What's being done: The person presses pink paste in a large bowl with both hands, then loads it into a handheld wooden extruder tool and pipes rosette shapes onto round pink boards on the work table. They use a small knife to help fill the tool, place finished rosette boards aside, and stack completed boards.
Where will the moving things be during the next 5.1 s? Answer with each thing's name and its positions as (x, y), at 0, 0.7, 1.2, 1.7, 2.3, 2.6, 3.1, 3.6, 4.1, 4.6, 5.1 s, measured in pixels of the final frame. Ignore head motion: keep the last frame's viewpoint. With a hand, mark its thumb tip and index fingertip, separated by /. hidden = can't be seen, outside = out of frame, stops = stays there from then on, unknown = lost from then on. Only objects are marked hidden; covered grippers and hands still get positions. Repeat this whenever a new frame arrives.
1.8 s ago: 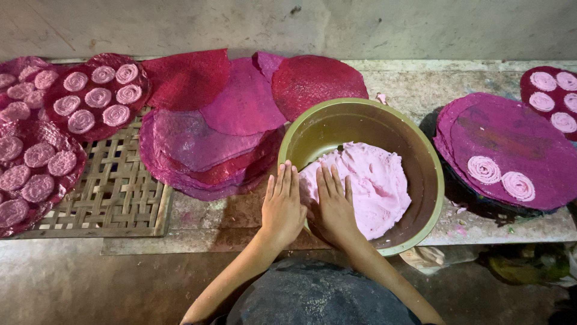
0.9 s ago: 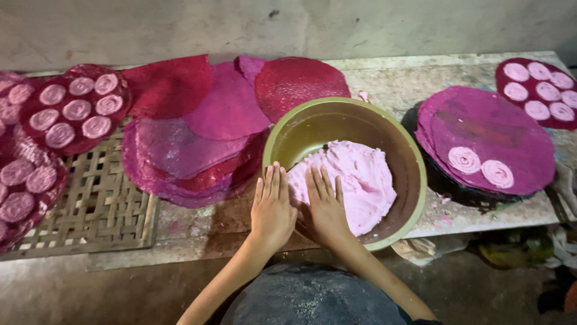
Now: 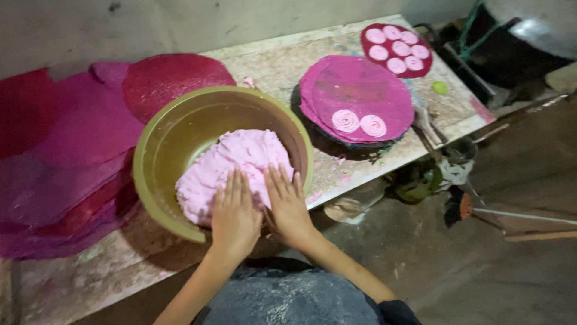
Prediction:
wooden extruder press with plunger: (426, 125) (426, 125) (427, 116) (397, 144) (340, 197) (262, 194) (241, 167) (236, 157) (212, 158) (230, 151) (199, 229)
small thin knife: (250, 83) (250, 83) (250, 83) (250, 83) (250, 83) (250, 83) (250, 83) (250, 83) (250, 83) (250, 83) (258, 91)
left hand: (259, 209)/(241, 174) (251, 209)/(244, 182) (199, 206)/(181, 190) (317, 183)/(304, 159) (340, 201)/(332, 175) (246, 217)/(246, 198) (251, 196)/(256, 186) (242, 186)/(250, 176) (210, 186)/(222, 168) (238, 181)/(242, 163) (226, 220)/(201, 221)
right hand: (262, 207)/(268, 170) (254, 208)/(257, 181) (408, 116)/(428, 97) unknown

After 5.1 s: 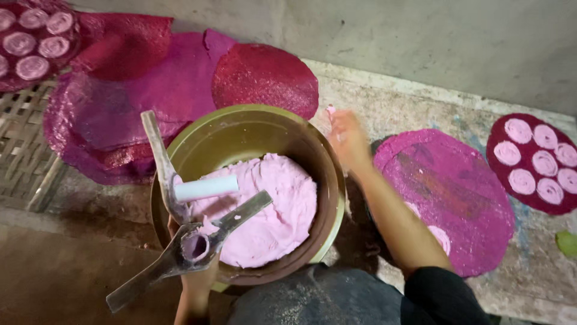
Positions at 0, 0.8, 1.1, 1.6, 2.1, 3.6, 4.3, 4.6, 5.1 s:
wooden extruder press with plunger: (191, 230) (196, 227) (199, 225) (200, 225) (197, 226) (182, 196) (231, 211) (216, 204) (202, 195)
small thin knife: (335, 125) (350, 122) (349, 148) (369, 119) (380, 139) (265, 228) (263, 214) (265, 200) (264, 194)
left hand: (218, 237)/(196, 226) (226, 234)/(221, 230) (229, 227)/(202, 208) (230, 227)/(216, 217) (229, 229)/(200, 210) (203, 197)/(171, 181) (242, 217)/(235, 194) (234, 220)/(207, 175) (226, 207)/(204, 176)
right hand: (325, 137)/(323, 124) (359, 140)/(347, 139) (378, 185)/(358, 184) (369, 160)/(369, 153) (388, 166)/(375, 159) (279, 248)/(265, 227) (285, 226)/(265, 214) (316, 204)/(300, 194) (313, 207)/(290, 195)

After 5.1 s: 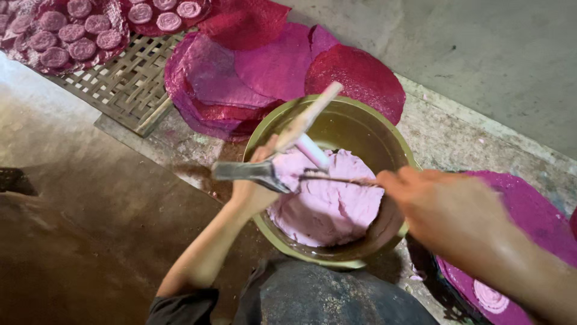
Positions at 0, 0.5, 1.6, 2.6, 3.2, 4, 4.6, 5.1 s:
wooden extruder press with plunger: (281, 164) (299, 173) (282, 130) (387, 206) (553, 302) outside (539, 278) (517, 248)
small thin knife: (343, 180) (323, 184) (316, 171) hidden (315, 199) stops
round magenta mesh mat with rosettes: (509, 239) (509, 239) (509, 239) (509, 239) (509, 239) (478, 242) (545, 248) (545, 248)
left hand: (299, 182)/(288, 148) (306, 180)/(301, 145) (295, 139)/(286, 121) (356, 233)/(382, 227) (518, 315)/(529, 289) (433, 208)/(426, 186) (481, 190)/(535, 190) (465, 173)/(482, 185)
right hand: (396, 203)/(374, 186) (350, 199)/(337, 180) (331, 197)/(330, 171) (483, 199)/(431, 152) outside outside (574, 299)/(529, 322) (554, 275)/(533, 311)

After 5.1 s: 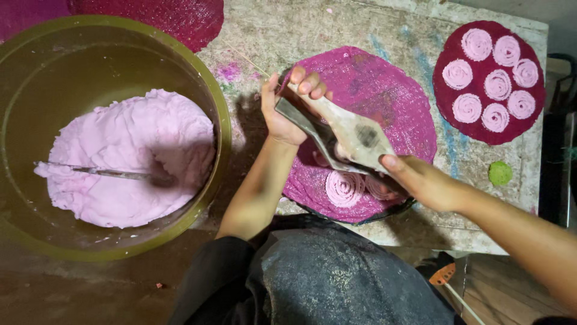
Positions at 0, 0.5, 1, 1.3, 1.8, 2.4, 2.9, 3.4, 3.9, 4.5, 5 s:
wooden extruder press with plunger: (350, 140) (361, 131) (365, 124) (348, 135) (338, 122) (375, 114) (377, 101) (390, 112) (416, 121) (460, 123) (456, 128)
left hand: (274, 73)/(294, 82) (267, 58)/(296, 69) (270, 53)/(301, 61) (254, 61)/(284, 73) (248, 49)/(276, 61) (296, 33)/(339, 35) (330, 123)/(336, 104) (323, 136)/(322, 109) (320, 131)/(321, 107) (203, 139)/(170, 110) (296, 122)/(267, 91)
right hand: (388, 154)/(386, 190) (403, 147)/(399, 184) (407, 144)/(402, 180) (393, 155)/(389, 191) (380, 144)/(378, 175) (412, 137)/(413, 162) (410, 127)/(400, 151) (430, 142)/(395, 159) (453, 159)/(405, 162) (494, 167)/(435, 155) (491, 168)/(433, 159)

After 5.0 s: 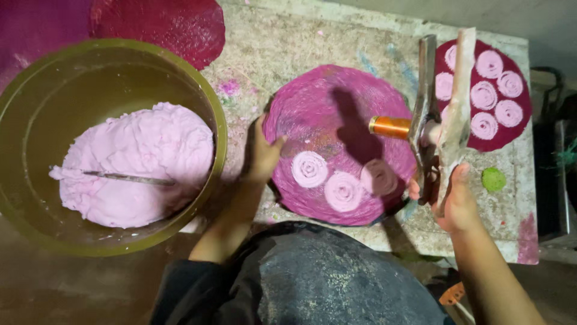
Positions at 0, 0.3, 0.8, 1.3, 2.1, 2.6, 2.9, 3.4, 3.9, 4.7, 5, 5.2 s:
wooden extruder press with plunger: (436, 131) (425, 125) (452, 131) (371, 130) (318, 128) (317, 125) (329, 117) (336, 115) (340, 122) (338, 95) (353, 102) (365, 110)
left hand: (291, 131)/(263, 104) (295, 164)/(314, 151) (227, 151)/(233, 145) (257, 123)/(260, 93) (227, 76)/(255, 94) (218, 64)/(250, 83) (231, 61)/(261, 79) (245, 61)/(269, 77) (253, 68)/(274, 86) (303, 124)/(304, 106) (287, 150)/(289, 139) (287, 154)/(288, 143)
right hand: (470, 165)/(419, 162) (458, 159)/(408, 158) (487, 168)/(430, 160) (415, 153)/(386, 175) (350, 142)/(352, 151) (354, 136)/(357, 154) (366, 130)/(371, 148) (368, 126)/(379, 150) (373, 134)/(379, 153) (366, 114)/(372, 136) (382, 125)/(373, 146) (399, 137)/(379, 152)

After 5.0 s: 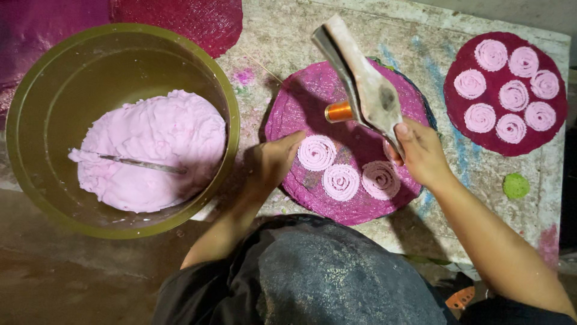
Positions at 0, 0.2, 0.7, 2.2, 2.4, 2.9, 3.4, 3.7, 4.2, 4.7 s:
wooden extruder press with plunger: (371, 97) (383, 106) (315, 164) (69, 157) (53, 155) (47, 142) (19, 150) (21, 147) (61, 149) (82, 146)
small thin knife: (142, 163) (142, 163) (142, 163) (142, 163) (142, 163) (142, 163) (141, 128) (135, 166) (183, 159) (104, 150)
left hand: (299, 143)/(302, 133) (299, 148)/(301, 136) (318, 170)/(329, 154) (106, 172)/(96, 155) (94, 162)/(74, 148) (66, 144)/(29, 125) (38, 138)/(0, 123) (41, 139)/outside (84, 147)/(30, 123) (112, 159)/(98, 130)
right hand: (401, 124)/(389, 144) (418, 137)/(395, 151) (378, 204)/(380, 166) (117, 152)/(105, 133) (100, 153)/(88, 136) (102, 159)/(58, 156) (171, 141)/(175, 134) (162, 174)/(143, 162) (210, 163)/(213, 167) (157, 158)/(142, 147)

